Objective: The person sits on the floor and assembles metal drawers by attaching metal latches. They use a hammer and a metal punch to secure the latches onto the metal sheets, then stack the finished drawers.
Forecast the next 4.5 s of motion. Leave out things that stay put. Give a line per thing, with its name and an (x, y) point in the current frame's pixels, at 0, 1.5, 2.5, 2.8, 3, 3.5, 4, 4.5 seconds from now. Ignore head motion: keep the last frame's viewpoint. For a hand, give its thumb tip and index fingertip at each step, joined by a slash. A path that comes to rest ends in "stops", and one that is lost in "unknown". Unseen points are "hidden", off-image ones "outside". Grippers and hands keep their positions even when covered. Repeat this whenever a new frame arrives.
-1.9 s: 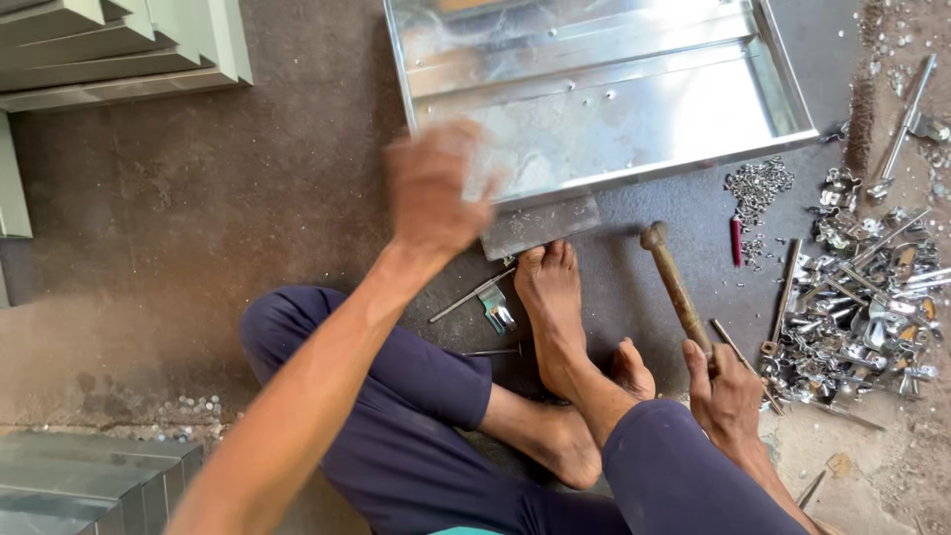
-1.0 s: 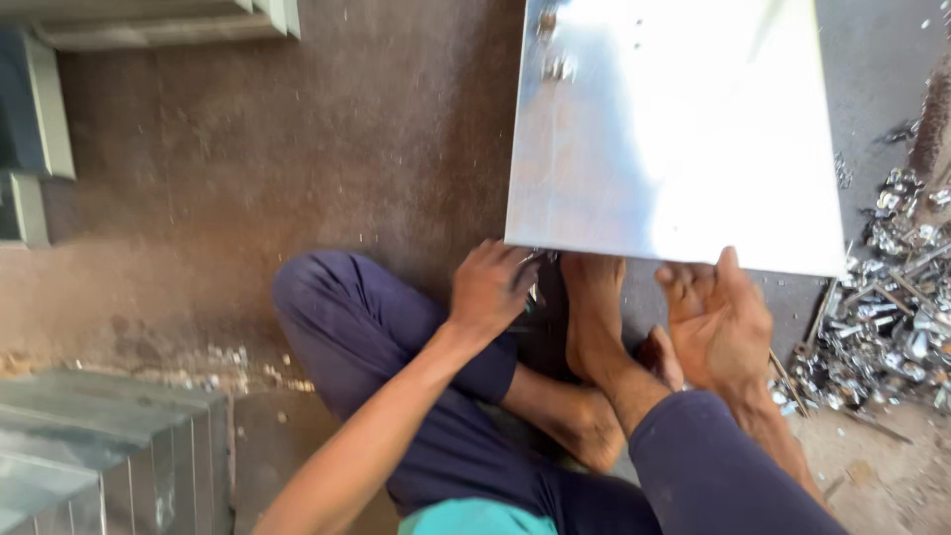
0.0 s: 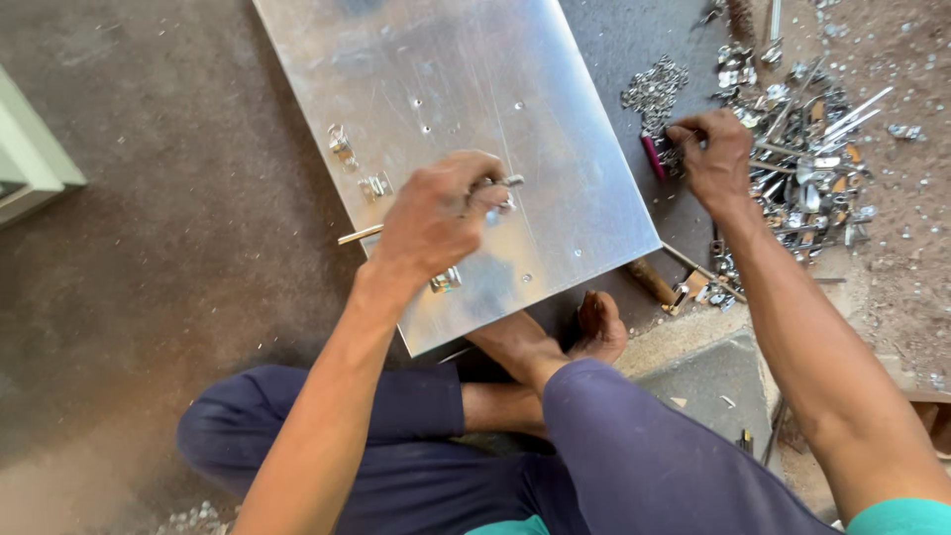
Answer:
steel latch bolt with hasp: (434, 223) (378, 149) (372, 151) (384, 147) (378, 149) stops
left hand: (497, 190)/(495, 178) (414, 139)/(409, 121) (415, 134)/(421, 115) (421, 130)/(421, 115) (416, 131)/(417, 115) (422, 136)/(406, 119) stops
right hand: (674, 128)/(679, 123) (418, 107)/(421, 102) (428, 104)/(423, 96) (447, 133)/(453, 102) (434, 134)/(455, 84) (437, 113)/(436, 92) (407, 86)/(407, 84) (420, 99)/(416, 87)

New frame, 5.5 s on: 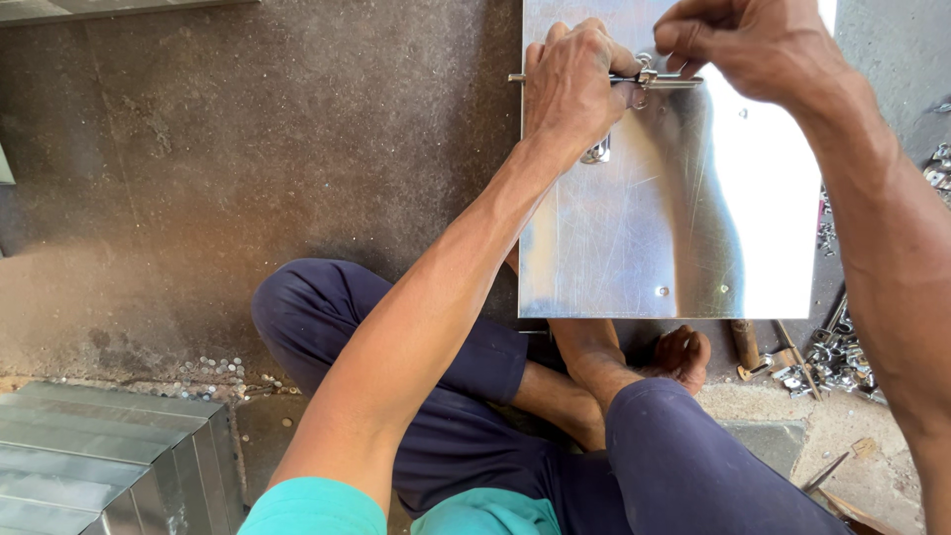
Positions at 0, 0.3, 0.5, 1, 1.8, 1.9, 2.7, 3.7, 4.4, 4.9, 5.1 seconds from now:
shiny sheet-metal drawer panel: (675, 119) (675, 119) (675, 119) (669, 126) (925, 283) (896, 273) (634, 148) (584, 57) (587, 105) (593, 118) (597, 114)
wooden-handled hammer: (746, 342) (746, 342) (746, 342) (746, 342) (746, 342) (746, 342) (746, 342) hidden (740, 303) (770, 204) (713, 202)
steel latch bolt with hasp: (606, 85) (607, 87) (606, 92) (588, 95) hidden hidden (658, 289) (587, 201) (586, 248) (594, 256) (594, 256)
iron anvil block: hidden hidden hidden hidden (580, 267) (580, 267) hidden (699, 204) hidden hidden hidden
left hand: (633, 98)/(635, 72) (637, 101)/(632, 78) (637, 102)/(630, 81) (573, 149)/(555, 97) outside outside (545, 197)/(565, 181) (520, 98)/(558, 84) (533, 161)/(557, 157) (539, 154)/(561, 151) (541, 151)/(563, 147)
right hand: (668, 39)/(665, 31) (651, 70)/(653, 54) (653, 72)/(661, 46) (646, 104)/(642, 84) (527, 301)/(508, 274) (529, 303)/(512, 270) (692, 217)/(672, 208) (674, 184)/(700, 183) (738, 384)/(738, 364) (725, 278)/(710, 306) (731, 283)/(715, 302)

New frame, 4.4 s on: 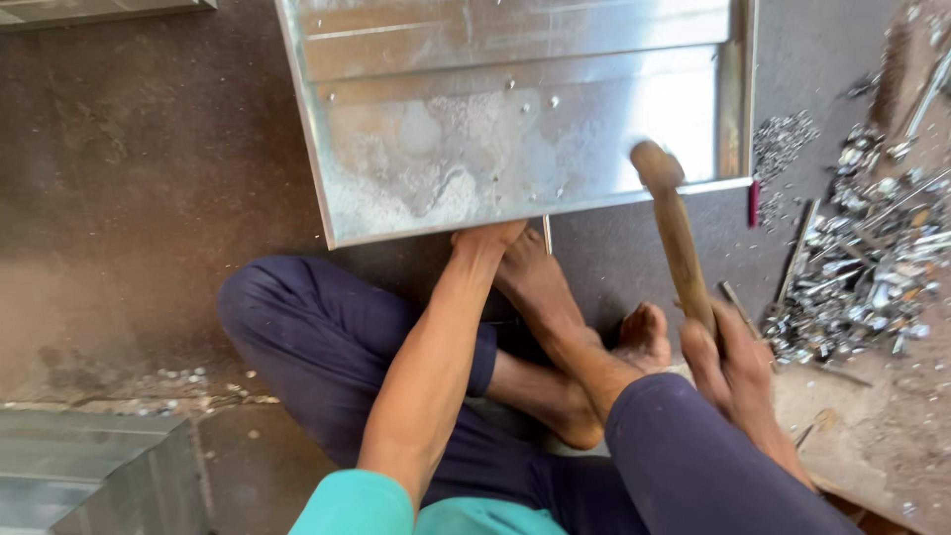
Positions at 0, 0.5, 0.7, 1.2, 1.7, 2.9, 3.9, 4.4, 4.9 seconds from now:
shiny sheet-metal drawer panel: (528, 97) (534, 107) (537, 103) (529, 97) (579, 89) (593, 74) (575, 32) (250, 341) (100, 439)
wooden-handled hammer: (681, 253) (680, 146) (634, 154) (726, 249) (770, 100) (646, 150) (672, 283) hidden hidden
steel latch bolt with hasp: (547, 233) (554, 240) (554, 239) (549, 230) (597, 245) (590, 211) (604, 198) hidden hidden
left hand: (485, 154)/(508, 150) (489, 148)/(510, 143) (490, 143)/(512, 139) (491, 150)/(511, 145) (530, 168)/(553, 160) (520, 175)/(605, 127) (551, 154)/(585, 124) (232, 469)/(61, 410) unknown
right hand: (693, 332)/(693, 316) (656, 224)/(653, 258) (664, 229)/(657, 253) (697, 245)/(677, 264) (684, 211)/(723, 202) (667, 219)/(659, 252) (681, 322)/(681, 330) (578, 280)/(575, 266) (502, 252)/(497, 230)

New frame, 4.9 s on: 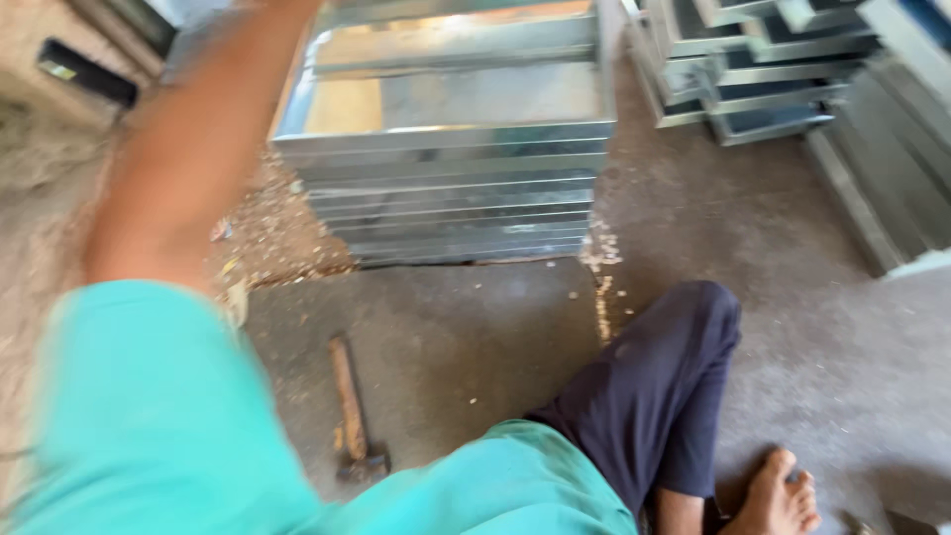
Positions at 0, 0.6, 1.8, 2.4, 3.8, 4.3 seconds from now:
shiny sheet-metal drawer panel: (643, 155) (481, 67) outside outside hidden hidden
wooden-handled hammer: hidden hidden (873, 481) (873, 481) (873, 481) outside
right hand: (771, 398)/(783, 390) (602, 142)/(619, 94) (772, 402)/(785, 376) outside (870, 533)/(848, 529) outside

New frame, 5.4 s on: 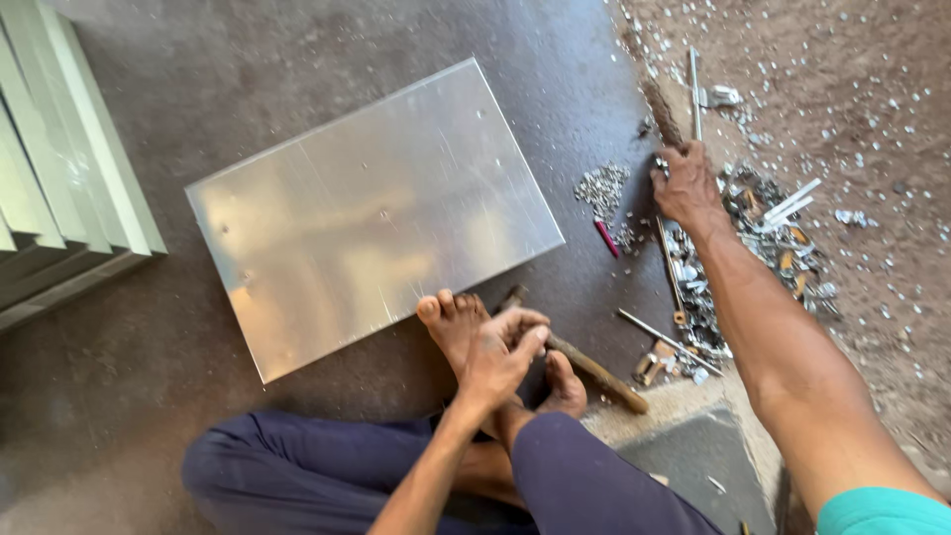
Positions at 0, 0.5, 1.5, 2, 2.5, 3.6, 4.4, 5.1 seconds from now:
shiny sheet-metal drawer panel: (377, 217) (377, 217) (377, 217) (377, 217) (377, 217) (377, 217) (377, 217) (394, 194)
wooden-handled hammer: (582, 361) (582, 361) (582, 361) (582, 361) (582, 361) (617, 324) (638, 372) (592, 367)
steel latch bolt with hasp: (666, 346) (666, 346) (666, 346) (666, 346) (666, 346) (666, 346) (666, 346) (573, 253)
left hand: (540, 326)/(543, 318) (531, 267)/(548, 280) (533, 298)/(534, 297) (472, 256)/(476, 250) (495, 291)/(495, 265) (558, 270)/(552, 253) (480, 253)/(493, 238) (274, 233)/(277, 241)
right hand: (654, 169)/(658, 150) (659, 209)/(659, 208) (728, 164)/(729, 164) (575, 187)/(577, 175) (508, 295)/(506, 281) (619, 351)/(622, 327) (637, 334)/(656, 355) (595, 280)/(589, 284)

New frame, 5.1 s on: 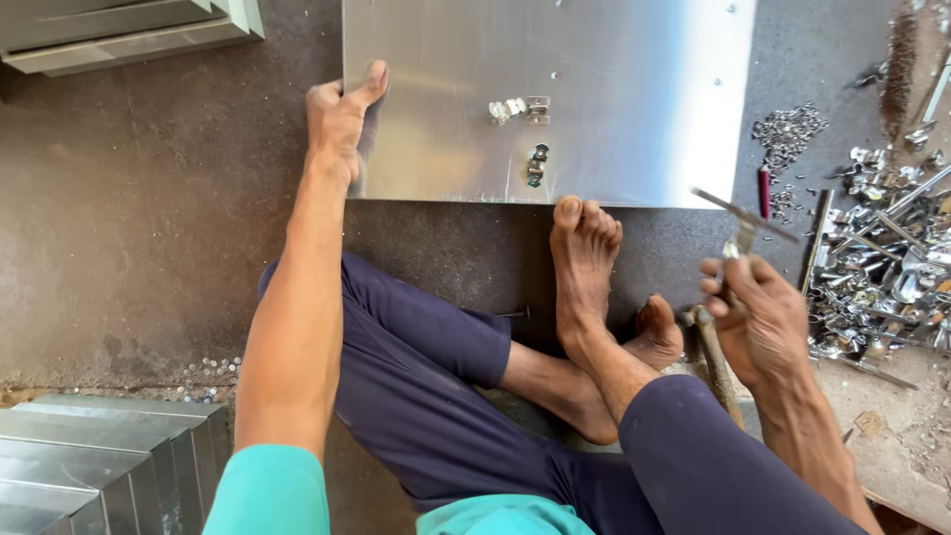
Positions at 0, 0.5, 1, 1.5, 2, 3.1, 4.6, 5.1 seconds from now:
steel latch bolt with hasp: (743, 226) (687, 103) (636, 141) (565, 246) (581, 219) (527, 153) (553, 157) (552, 151)
small steel bolt guide bracket: (507, 108) (511, 123) (556, 187) (554, 285) (558, 256) (525, 187) (529, 198) (544, 190)
small steel bolt guide bracket: (536, 163) (536, 163) (538, 163) (540, 162) (571, 207) (537, 143) (539, 108) (548, 101)
left hand: (388, 75)/(384, 87) (509, 106)/(513, 98) (552, 148)/(557, 148) (521, 159)/(532, 157) (537, 176)/(555, 157) (514, 230)/(512, 214) (560, 125)/(532, 64) (551, 177)/(553, 70)
right hand: (745, 263)/(731, 264) (669, 168)/(655, 159) (650, 194)/(628, 193) (602, 243)/(599, 267) (624, 226)/(605, 240) (564, 174)/(554, 161) (688, 152)/(697, 136) (790, 154)/(813, 137)

